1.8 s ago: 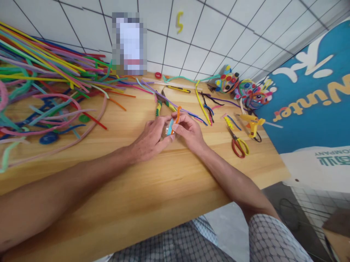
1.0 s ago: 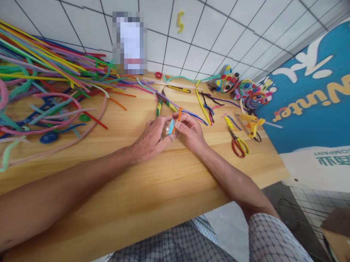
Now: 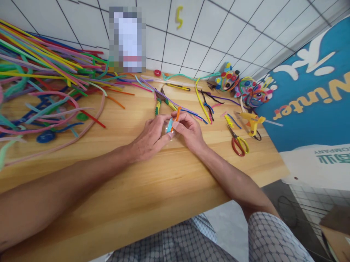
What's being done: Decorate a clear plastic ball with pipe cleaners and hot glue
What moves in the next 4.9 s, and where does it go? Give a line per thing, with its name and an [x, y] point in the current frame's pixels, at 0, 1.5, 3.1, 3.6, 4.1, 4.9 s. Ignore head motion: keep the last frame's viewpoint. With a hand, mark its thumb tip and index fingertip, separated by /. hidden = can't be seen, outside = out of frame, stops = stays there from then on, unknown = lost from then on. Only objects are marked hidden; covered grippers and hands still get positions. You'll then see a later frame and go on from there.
orange pipe cleaner: [177, 119] [177, 123] hidden [170, 116] stops
yellow hot glue gun: [253, 121] [253, 121] [253, 121] [252, 116] [236, 118] [204, 122]
left hand: [171, 133]/[174, 120] [171, 142]/[177, 118] unknown
right hand: [171, 123]/[175, 124] [175, 120]/[178, 123] [249, 120]/[246, 125] [244, 117]/[246, 118] unknown

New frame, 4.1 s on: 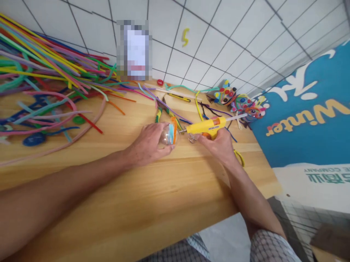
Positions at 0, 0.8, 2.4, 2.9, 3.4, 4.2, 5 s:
orange pipe cleaner: [174, 122] [172, 124] [157, 127] stops
yellow hot glue gun: [234, 132] [203, 134] [196, 134] stops

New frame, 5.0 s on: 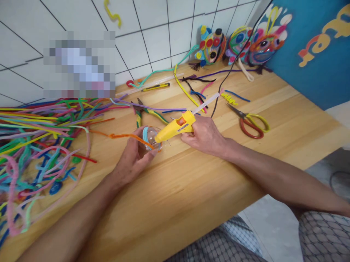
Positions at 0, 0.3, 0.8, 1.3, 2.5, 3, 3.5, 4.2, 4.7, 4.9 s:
orange pipe cleaner: [135, 137] [135, 137] [135, 137] [135, 137] hidden hidden [148, 134] [151, 128] stops
yellow hot glue gun: [177, 125] [177, 124] [177, 124] [177, 125] [265, 87] [259, 93] stops
right hand: [184, 129]/[181, 129] [184, 129]/[181, 128] [184, 129]/[179, 128] [184, 130]/[181, 130] [258, 93]/[262, 92] [208, 124]/[209, 115] [134, 147]/[149, 143] [148, 137]/[157, 133] [148, 139]/[154, 136] [149, 138]/[154, 137]

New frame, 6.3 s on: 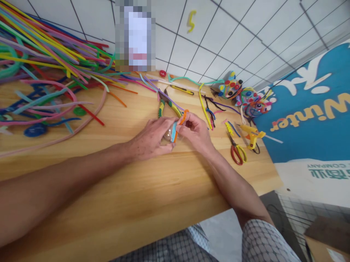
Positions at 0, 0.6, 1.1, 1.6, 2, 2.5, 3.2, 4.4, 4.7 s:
right hand: [171, 126]/[179, 127] [172, 124]/[181, 125] [168, 129]/[178, 129] [172, 126]/[180, 126] [171, 126]/[179, 126] [169, 127]/[178, 126] [172, 124]/[180, 124] [175, 124]/[180, 129] [179, 119]/[181, 131]

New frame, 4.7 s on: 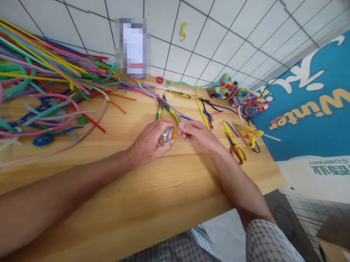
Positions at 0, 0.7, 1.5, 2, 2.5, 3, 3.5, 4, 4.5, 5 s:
right hand: [175, 123]/[179, 134] [171, 128]/[182, 138] [172, 126]/[180, 133] [176, 128]/[176, 130] [174, 128]/[176, 131] [174, 126]/[177, 134] [175, 127]/[174, 129] [175, 127]/[178, 130] [177, 130]/[180, 135] [174, 127]/[177, 130]

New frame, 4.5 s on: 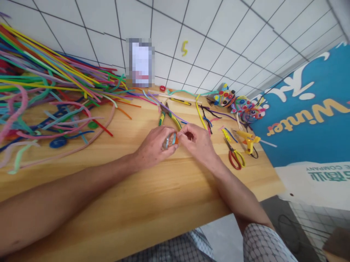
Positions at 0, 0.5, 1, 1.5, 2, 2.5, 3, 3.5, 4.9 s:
left hand: [174, 144]/[176, 136] [172, 144]/[176, 136] [171, 143]/[176, 134] [171, 145]/[171, 133] [169, 141]/[167, 127] [174, 144]/[172, 131] [175, 146]/[177, 128] [175, 151]/[179, 131] [174, 146]/[178, 133]
right hand: [178, 135]/[181, 140] [175, 133]/[179, 135] [172, 131]/[177, 134] [171, 134]/[173, 136] [168, 134]/[170, 136] [172, 137]/[173, 136] [176, 137]/[177, 130] [171, 136]/[174, 131] [175, 139]/[177, 134]

